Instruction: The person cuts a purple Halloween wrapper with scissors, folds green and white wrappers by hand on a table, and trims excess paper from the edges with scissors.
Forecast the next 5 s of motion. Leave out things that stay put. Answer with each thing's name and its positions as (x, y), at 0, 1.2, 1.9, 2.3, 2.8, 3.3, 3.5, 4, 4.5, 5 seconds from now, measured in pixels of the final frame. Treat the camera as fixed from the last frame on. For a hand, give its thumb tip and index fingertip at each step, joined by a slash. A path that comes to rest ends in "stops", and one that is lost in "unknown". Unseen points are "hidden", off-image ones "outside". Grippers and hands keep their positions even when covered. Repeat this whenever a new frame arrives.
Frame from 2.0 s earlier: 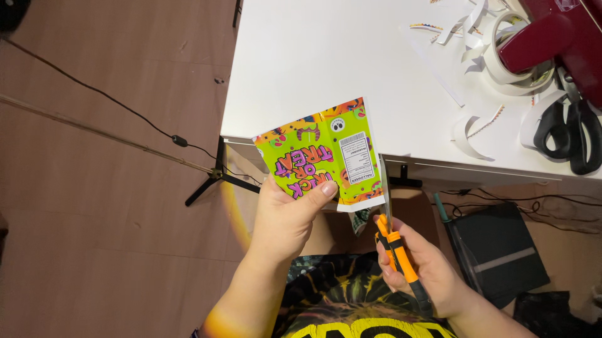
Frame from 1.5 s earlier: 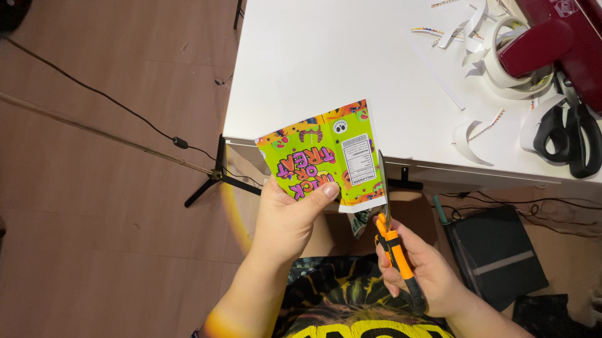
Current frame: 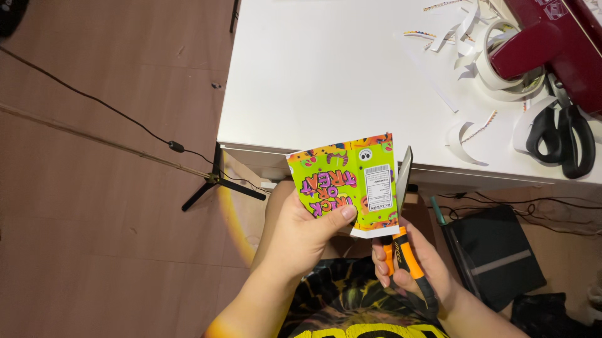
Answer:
green Trick or Treat wrapper: (346, 185) (353, 188) (354, 187) (353, 185) (337, 169) (355, 169) (362, 174) (342, 134) (335, 129) (338, 130)
orange and black scissors: (398, 240) (401, 239) (400, 238) (410, 210) (478, 124) (478, 111) stops
left hand: (354, 208)/(357, 187) (360, 212)/(363, 188) (361, 211)/(364, 187) (361, 210)/(366, 185) (337, 187)/(344, 169) (346, 189)/(349, 176) (360, 165)/(365, 162) (360, 173)/(336, 108) (335, 133)/(329, 98) (334, 133)/(327, 97)
right hand: (396, 275)/(381, 215) (385, 264)/(383, 215) (385, 256)/(381, 219) (398, 241)/(402, 200) (494, 157)/(491, 118) (431, 152)/(433, 127) (393, 156)/(375, 145) (352, 136)/(347, 117) (348, 126)/(343, 103) (366, 154)/(362, 130)

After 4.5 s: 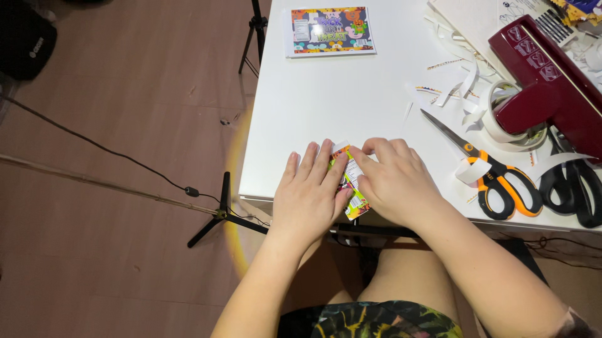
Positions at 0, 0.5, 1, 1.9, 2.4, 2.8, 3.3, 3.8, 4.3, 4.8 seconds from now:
green Trick or Treat wrapper: (349, 182) (352, 183) (351, 180) (343, 178) (342, 177) (367, 122) (315, 98) (305, 78) (303, 65) (306, 62)
dark purple Trick or Treat wrapper: (330, 31) (330, 31) (330, 31) (330, 31) (330, 31) (330, 31) (330, 31) (329, 28) (373, 35) (361, 32)
left hand: (350, 188)/(343, 153) (349, 187)/(341, 152) (366, 232)/(361, 182) (347, 215)/(364, 201) (342, 210)/(362, 196) (345, 118)/(354, 98) (308, 89)/(297, 64) (307, 87)/(310, 72) (307, 81)/(288, 60) (307, 82)/(280, 60)
right hand: (362, 178)/(356, 157) (380, 206)/(375, 182) (389, 206)/(394, 164) (413, 219)/(406, 209) (484, 75)/(495, 66) (395, 71)/(379, 63) (344, 108)/(343, 97) (332, 65)/(332, 47) (358, 63)/(362, 52) (371, 54)/(367, 37)

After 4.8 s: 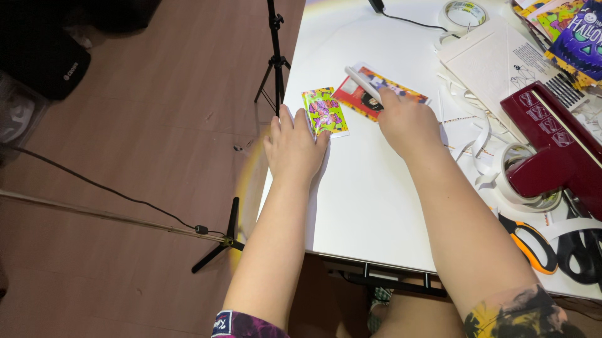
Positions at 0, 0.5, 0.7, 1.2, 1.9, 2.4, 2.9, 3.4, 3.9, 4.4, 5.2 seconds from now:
dark purple Trick or Treat wrapper: (378, 88) (361, 103) (360, 105) (351, 101) (360, 214) (361, 221) (356, 248) (371, 278) (411, 318) (405, 267) (431, 247)
stack of orange and white Halloween wrappers: (374, 100) (364, 105) (363, 103) (360, 110) stops
left hand: (325, 134)/(301, 112) (326, 134)/(303, 112) (323, 135)/(302, 109) (293, 121)/(287, 101) (292, 124)/(298, 112) (331, 238)/(335, 223) (331, 273)/(313, 258) (361, 304)/(333, 261) (394, 335)/(383, 284) (405, 313)/(370, 284) (389, 272)/(357, 228)
right hand: (388, 110)/(384, 93) (371, 125)/(363, 120) (370, 130)/(363, 122) (383, 103)/(373, 97) (373, 248)/(373, 241) (366, 256)/(377, 246) (372, 304)/(381, 261) (376, 316)/(383, 263) outside/(426, 285) (433, 304)/(437, 274) (439, 265)/(455, 239)

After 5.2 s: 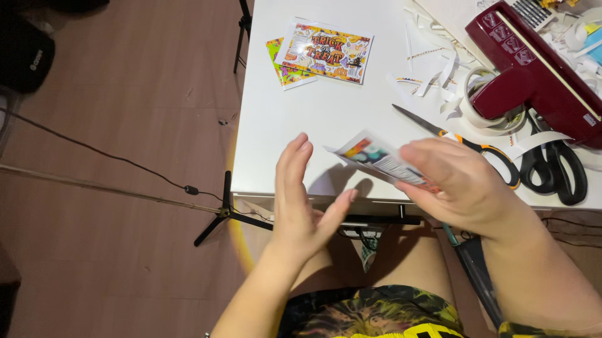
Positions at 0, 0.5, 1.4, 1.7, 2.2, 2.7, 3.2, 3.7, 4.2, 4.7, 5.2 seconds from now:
dark purple Trick or Treat wrapper: (386, 161) (353, 161) (350, 162) (352, 154) stops
left hand: (350, 191)/(313, 151) (340, 199)/(340, 178) (375, 190)/(374, 193) (344, 185)/(342, 167) (328, 163)/(332, 155) (330, 167)/(330, 166) (331, 169)/(330, 166) (322, 173)/(314, 149) (345, 198)/(346, 177) (336, 198)/(344, 179) (344, 198)/(350, 182)
right hand: (400, 185)/(406, 151) (375, 183)/(368, 171) (379, 205)/(385, 179) (373, 181)/(371, 162) (365, 163)/(360, 157) (363, 168)/(357, 167) (369, 171)/(350, 174) (370, 173)/(351, 176) (370, 173)/(351, 176) (368, 174)/(351, 182) (399, 189)/(384, 191)

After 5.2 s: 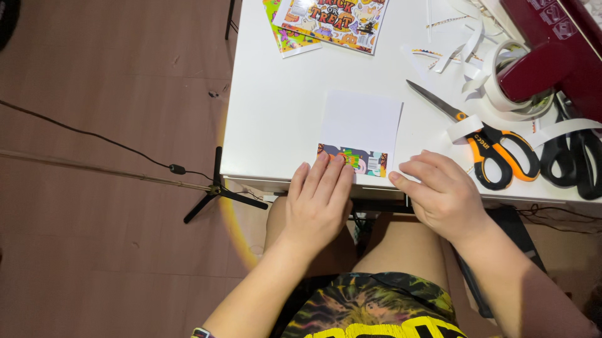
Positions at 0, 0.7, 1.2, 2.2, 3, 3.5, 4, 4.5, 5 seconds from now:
dark purple Trick or Treat wrapper: (359, 134) (362, 134) (397, 228) (385, 273) (419, 183) (382, 155) (365, 159) (365, 151) (393, 189)
left hand: (346, 187)/(354, 169) (323, 182)/(328, 165) (354, 221)/(339, 176) (395, 239)/(383, 227) (359, 185)/(362, 171) (360, 179)/(354, 159) (355, 173)/(359, 134) (361, 193)/(380, 167) (364, 189)/(367, 169)
right hand: (409, 178)/(390, 180) (389, 186)/(393, 179) (440, 207)/(458, 171) (386, 242)/(385, 255) (413, 238)/(421, 227) (400, 187)/(446, 153) (374, 192)/(370, 188) (387, 202)/(377, 202) (422, 194)/(426, 148)

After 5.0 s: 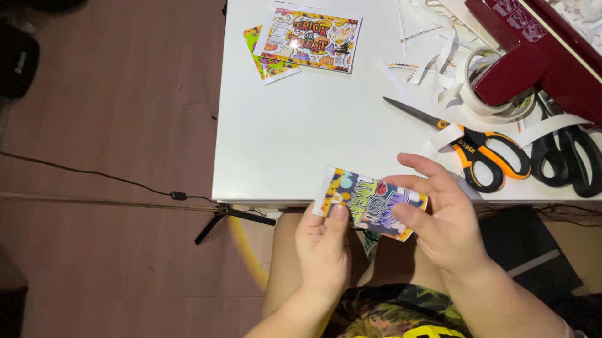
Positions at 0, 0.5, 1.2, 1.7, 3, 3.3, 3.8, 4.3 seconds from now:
dark purple Trick or Treat wrapper: (372, 204) (385, 221) (388, 222) (365, 160) (357, 162) stops
left hand: (341, 206)/(346, 186) (364, 213)/(359, 198) (366, 214)/(359, 186) (345, 177)/(350, 177) (318, 176)/(320, 167) (317, 182)/(322, 170) (324, 181)/(320, 173) (335, 182)/(338, 160)
right hand: (399, 207)/(402, 161) (398, 223)/(398, 200) (400, 209)/(397, 193) (383, 177)/(375, 178) (374, 183)/(368, 179) (374, 182)/(366, 178) (398, 174)/(389, 168) (396, 173)/(391, 170)

